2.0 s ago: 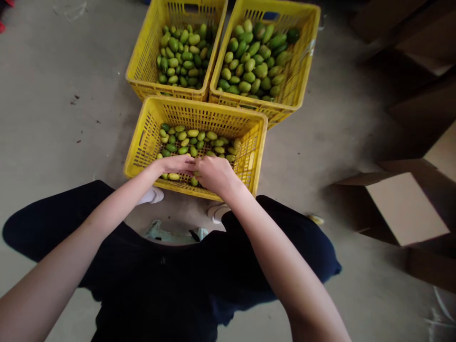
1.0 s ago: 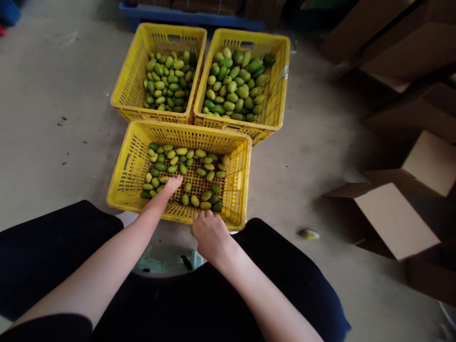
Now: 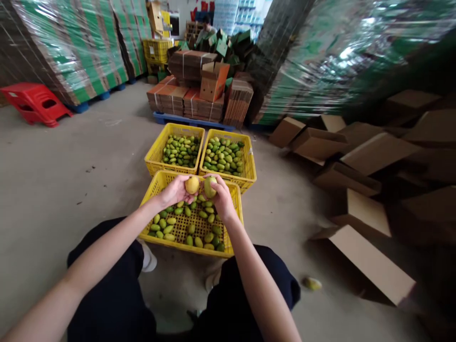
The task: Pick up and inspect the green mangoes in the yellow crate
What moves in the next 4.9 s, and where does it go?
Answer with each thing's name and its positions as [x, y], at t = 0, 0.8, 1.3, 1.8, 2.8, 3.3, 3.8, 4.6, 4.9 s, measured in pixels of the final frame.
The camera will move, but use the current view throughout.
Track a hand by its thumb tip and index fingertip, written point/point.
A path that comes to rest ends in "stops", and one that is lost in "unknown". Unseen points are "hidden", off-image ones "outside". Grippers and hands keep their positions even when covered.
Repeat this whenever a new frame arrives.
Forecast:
golden yellow mango: [192, 185] [204, 177] [200, 174] [199, 172] [202, 161] [200, 171] [202, 174] [197, 166] [201, 168]
light green mango: [210, 186] [217, 186] [214, 177] [210, 176] [221, 171] [214, 171] stops
left hand: [191, 176]/[202, 184] [208, 167]/[209, 175] [197, 165]/[204, 181] [200, 158]/[207, 180] [202, 169]/[199, 157] [205, 177]/[200, 164] [204, 165]/[205, 177] [199, 176]/[197, 157] [200, 169]/[201, 161]
right hand: [209, 182]/[204, 179] [220, 174]/[212, 180] [218, 172]/[207, 177] [214, 166]/[206, 175] [213, 175]/[228, 168] [211, 178]/[219, 168] [220, 167]/[216, 171] [208, 176]/[216, 168] [218, 170]/[213, 167]

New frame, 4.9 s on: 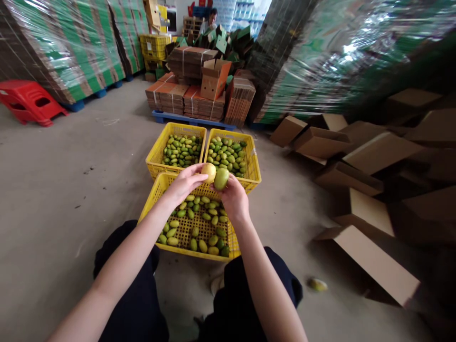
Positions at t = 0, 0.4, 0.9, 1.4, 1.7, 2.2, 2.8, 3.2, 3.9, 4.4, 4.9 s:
golden yellow mango: [209, 173] [206, 176] [197, 178] [195, 179] [195, 180] [189, 178] [193, 181] [188, 180] [191, 179] [197, 181] [199, 179]
light green mango: [222, 179] [225, 185] [222, 189] [220, 189] [219, 189] [217, 188] [222, 187] [219, 186] [216, 188] [221, 189] [221, 187]
left hand: [209, 175]/[209, 165] [203, 168]/[208, 169] [195, 165]/[201, 172] [195, 167]/[198, 173] [193, 170]/[202, 171] [191, 165]/[197, 167] [195, 170]/[193, 171] [189, 168]/[192, 169] [196, 167]/[195, 168] [196, 162]/[202, 170] [200, 166]/[209, 170]
right hand: [228, 176]/[222, 172] [229, 173]/[227, 180] [230, 173]/[217, 179] [222, 174]/[218, 185] [223, 173]/[216, 182] [215, 181]/[216, 182] [219, 178]/[220, 182] [223, 173]/[214, 177] [217, 176]/[214, 182] [223, 173]/[218, 180] [230, 171]/[219, 180]

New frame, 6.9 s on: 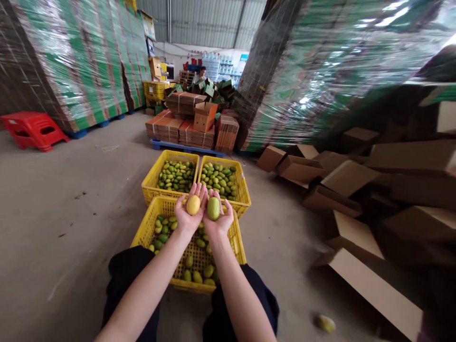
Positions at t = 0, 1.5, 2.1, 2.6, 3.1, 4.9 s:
golden yellow mango: [193, 204] [195, 212] [195, 207] [197, 318] hidden [186, 172]
light green mango: [214, 208] [211, 215] [221, 208] [265, 226] [237, 226] hidden
left hand: [187, 195]/[193, 183] [192, 192]/[192, 205] [194, 198]/[199, 195] [206, 337]/[208, 313] unknown
right hand: [223, 199]/[219, 194] [222, 193]/[215, 205] [229, 202]/[226, 195] [271, 220]/[267, 212] [240, 222]/[236, 215] [208, 257]/[206, 246]

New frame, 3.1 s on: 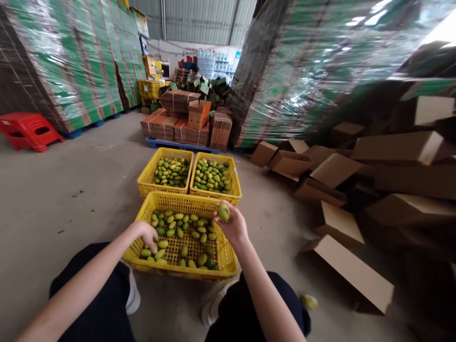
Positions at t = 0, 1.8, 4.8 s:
pale yellow-green mango: [163, 244] [163, 244] [196, 236]
right hand: [225, 209]/[223, 204] [199, 243]/[197, 234] [208, 211]/[209, 206]

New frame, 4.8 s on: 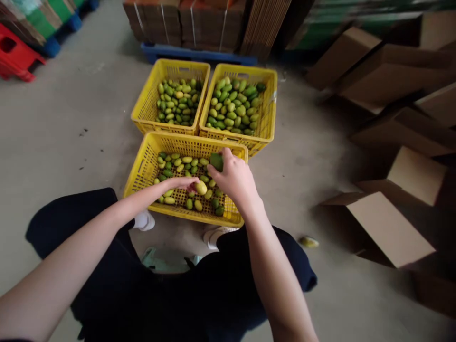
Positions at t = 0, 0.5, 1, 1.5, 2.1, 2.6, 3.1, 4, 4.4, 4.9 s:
pale yellow-green mango: [200, 187] [166, 149] [170, 135] [163, 131] [171, 132] [170, 139] [172, 132] [177, 135] [171, 136] [177, 139]
dark green mango: [217, 161] [195, 156] [197, 139] [190, 137] [195, 135] [189, 141] [198, 136] [193, 135] [194, 137] [195, 145]
left hand: [201, 176]/[198, 182] [177, 167]/[176, 136] [182, 141]/[177, 124] [175, 143]/[161, 123] [179, 145]/[173, 121] [164, 121]/[178, 136] [166, 124]/[177, 118] [167, 118]/[182, 122] [176, 133]/[176, 130] [173, 124]/[185, 127]
right hand: [212, 166]/[216, 158] [186, 163]/[195, 146] [185, 149]/[198, 130] [177, 147]/[189, 126] [189, 146]/[191, 128] [181, 142]/[193, 128] [200, 129]/[208, 124] [198, 137]/[198, 124] [201, 135]/[198, 125] [197, 129]/[197, 132]

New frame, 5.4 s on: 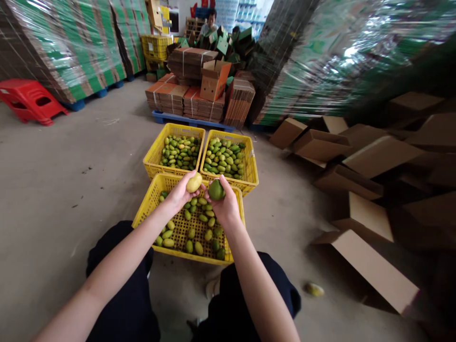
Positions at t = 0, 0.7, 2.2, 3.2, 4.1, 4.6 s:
dark green mango: [216, 190] [216, 188] [210, 187] [208, 189] [212, 182] [207, 185]
left hand: [196, 170]/[201, 182] [191, 167]/[194, 174] [190, 173]/[194, 171] [192, 171]/[192, 163] [192, 169]/[197, 163] [194, 169]/[199, 161]
right hand: [221, 174]/[215, 181] [223, 173]/[212, 178] [216, 180]/[216, 174] [211, 180]/[216, 165] [218, 174]/[211, 167] [208, 173]/[208, 168]

